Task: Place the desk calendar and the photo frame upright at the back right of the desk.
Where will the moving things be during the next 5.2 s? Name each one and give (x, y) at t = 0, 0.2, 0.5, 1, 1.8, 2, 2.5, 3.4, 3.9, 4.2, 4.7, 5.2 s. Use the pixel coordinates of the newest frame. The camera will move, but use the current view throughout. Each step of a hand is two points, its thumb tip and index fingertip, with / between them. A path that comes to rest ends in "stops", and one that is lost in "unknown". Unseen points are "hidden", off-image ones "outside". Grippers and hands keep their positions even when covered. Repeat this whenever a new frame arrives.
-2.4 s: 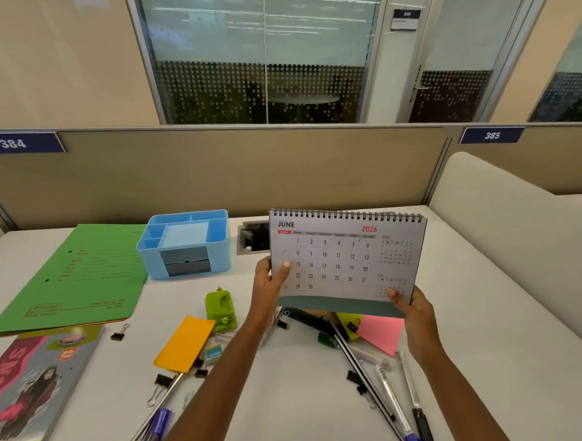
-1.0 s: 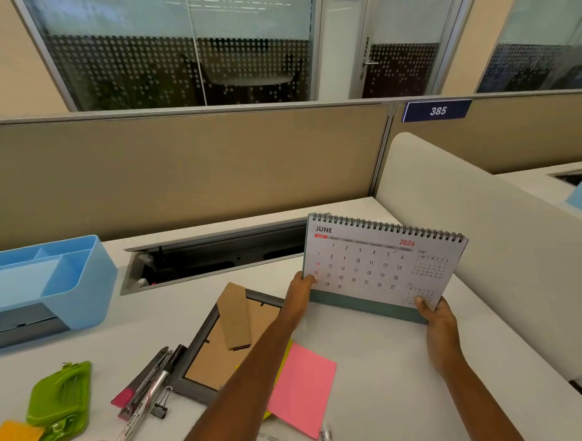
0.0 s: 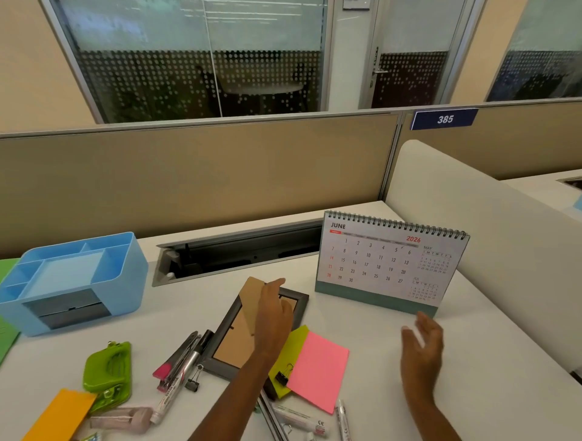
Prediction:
brown photo frame: (247, 338) (247, 338) (266, 330) (264, 329) (255, 303) (249, 306) (240, 299) (268, 294) (274, 266) (266, 266) (276, 266) (275, 263)
left hand: (280, 299)/(283, 278) (256, 316)/(254, 296) (232, 328)/(228, 311) (215, 331)/(214, 330) (217, 288)/(212, 283) (209, 293)/(210, 293) (195, 282)/(194, 289) (198, 282)/(231, 288) (224, 277)/(244, 274) (218, 254)/(246, 259) (232, 253)/(261, 259) (245, 260)/(263, 265)
right hand: (405, 329)/(414, 310) (339, 335)/(337, 314) (293, 333)/(289, 317) (296, 349)/(296, 360) (291, 321)/(289, 297) (286, 322)/(271, 305) (246, 328)/(261, 290) (277, 291)/(284, 276) (292, 260)/(294, 251) (285, 260)/(286, 251) (295, 261)/(295, 253) (297, 258)/(298, 251)

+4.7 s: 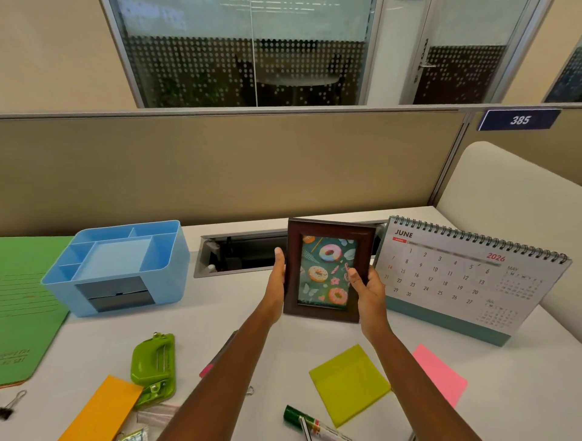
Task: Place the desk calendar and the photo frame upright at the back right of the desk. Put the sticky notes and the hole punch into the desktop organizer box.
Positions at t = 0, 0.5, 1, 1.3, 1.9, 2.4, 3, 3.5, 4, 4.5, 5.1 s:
orange sticky note pad: (102, 411) (102, 411) (102, 411) (102, 411) (102, 411) (102, 411) (102, 411) (104, 419) (104, 392) (136, 243) (152, 223)
left hand: (282, 252)/(311, 261) (294, 260)/(313, 267) (302, 298)/(294, 283) (297, 307)/(284, 287) (287, 342)/(278, 322) (184, 382)/(197, 366) outside/(54, 434) outside/(56, 418) outside/(66, 402) (68, 412)/(88, 395) (80, 394)/(95, 373)
right hand: (351, 267)/(351, 258) (351, 264)/(350, 256) (339, 300)/(354, 279) (341, 315)/(364, 292) (342, 359)/(356, 334) (343, 379)/(348, 372) (187, 405)/(185, 391) (109, 413)/(132, 393) (105, 388)/(125, 362) (142, 246)/(149, 252) (165, 221)/(163, 216)

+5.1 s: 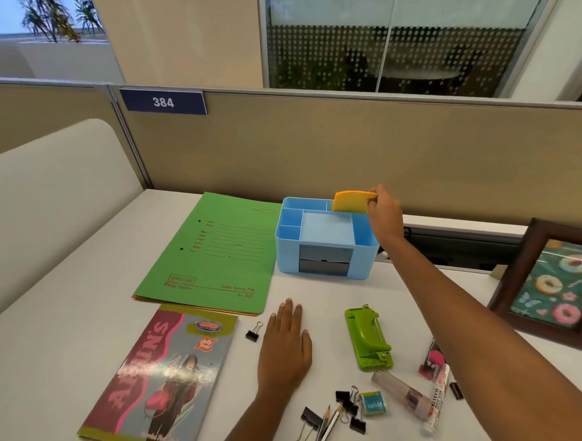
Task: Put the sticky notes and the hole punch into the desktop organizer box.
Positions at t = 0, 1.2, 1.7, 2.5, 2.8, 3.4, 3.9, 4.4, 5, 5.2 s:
yellow-green sticky note pad: hidden (572, 419) (530, 391) (494, 381) (479, 293) (354, 191) (350, 207) stops
left hand: (304, 339)/(301, 324) (305, 341)/(300, 332) (308, 338)/(301, 331) (305, 334)/(300, 329) (305, 335)/(300, 324) (307, 338)/(307, 327) (308, 337)/(307, 326) (299, 335)/(297, 326) (441, 358)/(423, 347) (462, 372)/(444, 369)
right hand: (377, 202)/(371, 196) (567, 419)/outside (526, 394)/(556, 405) (512, 377)/(523, 376) (498, 273)/(496, 275) (376, 178)/(372, 179) (378, 216)/(371, 209) (493, 322)/(478, 314) outside outside

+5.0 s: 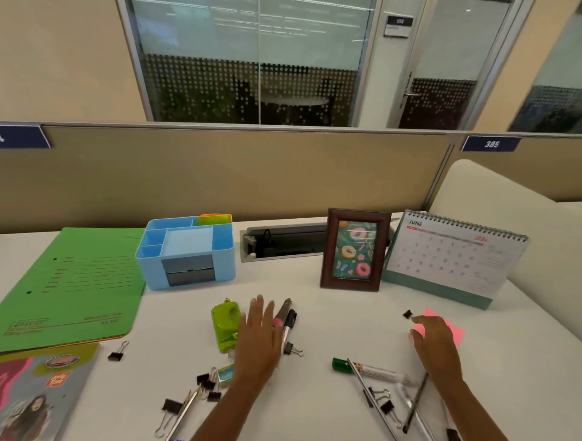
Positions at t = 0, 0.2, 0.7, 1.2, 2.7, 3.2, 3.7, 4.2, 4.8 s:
pink sticky note pad: (442, 327) (426, 329) (420, 336) (398, 328) (203, 211) (195, 221) stops
green hole punch: (226, 324) (226, 324) (226, 324) (226, 324) (226, 324) (226, 324) (226, 324) (225, 321) (225, 299)
left hand: (276, 322)/(271, 319) (291, 328)/(288, 332) (289, 322)/(286, 326) (289, 324)/(286, 336) (185, 343)/(191, 331) (183, 342)/(188, 329) (180, 342)/(183, 334) stops
right hand: (416, 338)/(414, 326) (421, 342)/(438, 325) (409, 336)/(442, 324) (400, 313)/(405, 309) (227, 204)/(222, 204) (236, 237)/(230, 223) (230, 324)/(239, 321) (223, 334)/(236, 327) (231, 302)/(239, 285)

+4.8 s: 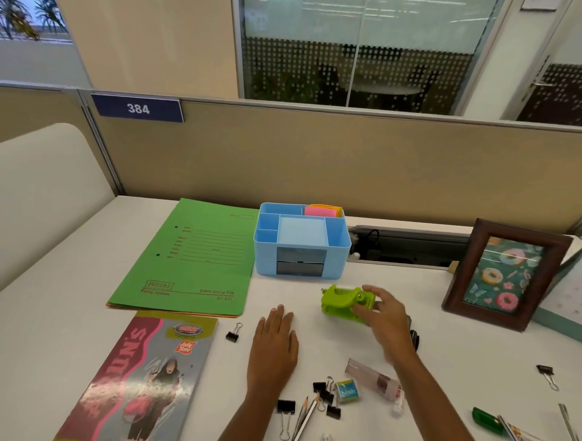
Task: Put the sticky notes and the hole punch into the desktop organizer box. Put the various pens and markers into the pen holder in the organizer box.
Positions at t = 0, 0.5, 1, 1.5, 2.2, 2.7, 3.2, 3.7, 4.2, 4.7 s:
green hole punch: (346, 304) (300, 188) (287, 204) (282, 198) (282, 209) (289, 211) stops
black-capped white marker: (406, 364) (406, 364) (406, 364) (406, 364) (406, 364) (406, 364) (406, 364) (406, 364) (404, 369) (414, 353)
left hand: (292, 338)/(293, 331) (290, 324)/(295, 325) (288, 323)/(292, 319) (287, 320)/(290, 315) (294, 336)/(297, 321) (293, 333)/(293, 320) (291, 333)/(292, 321) (292, 347)/(290, 332) (288, 356)/(287, 340) (290, 354)/(291, 341)
right hand: (350, 308)/(358, 290) (309, 190)/(302, 166) (301, 205)/(281, 199) (288, 189)/(268, 183) (293, 206)/(283, 201) (282, 218)/(289, 199) (354, 274)/(356, 252) (421, 386)/(409, 367) (403, 361)/(423, 350) (403, 333)/(427, 321)

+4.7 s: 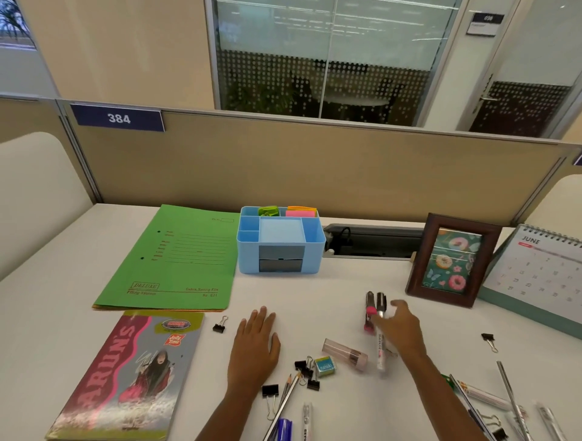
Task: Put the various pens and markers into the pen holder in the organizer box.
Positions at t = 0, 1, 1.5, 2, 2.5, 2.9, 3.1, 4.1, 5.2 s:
black-capped white marker: (381, 331) (322, 237) (315, 243) stops
green-capped white marker: (307, 422) (307, 422) (307, 422) outside (339, 327) (336, 220) (323, 226) (320, 239) (320, 239)
blue-capped white marker: (284, 430) (284, 430) (284, 430) (284, 430) (284, 430) (284, 430) (284, 430) outside (328, 218)
left hand: (273, 340)/(274, 330) (273, 340)/(273, 328) (272, 337)/(271, 326) (272, 338)/(270, 327) (273, 336)/(269, 324) (272, 338)/(270, 327) (272, 337)/(270, 326) (258, 357)/(266, 335) (255, 355)/(267, 341)
right hand: (370, 314)/(391, 302) (334, 238)/(333, 223) (312, 372)/(302, 374) outside (329, 333)/(325, 324) (331, 224)/(334, 218) (326, 224)/(328, 218) (292, 432)/(272, 431) (351, 207)/(346, 200)

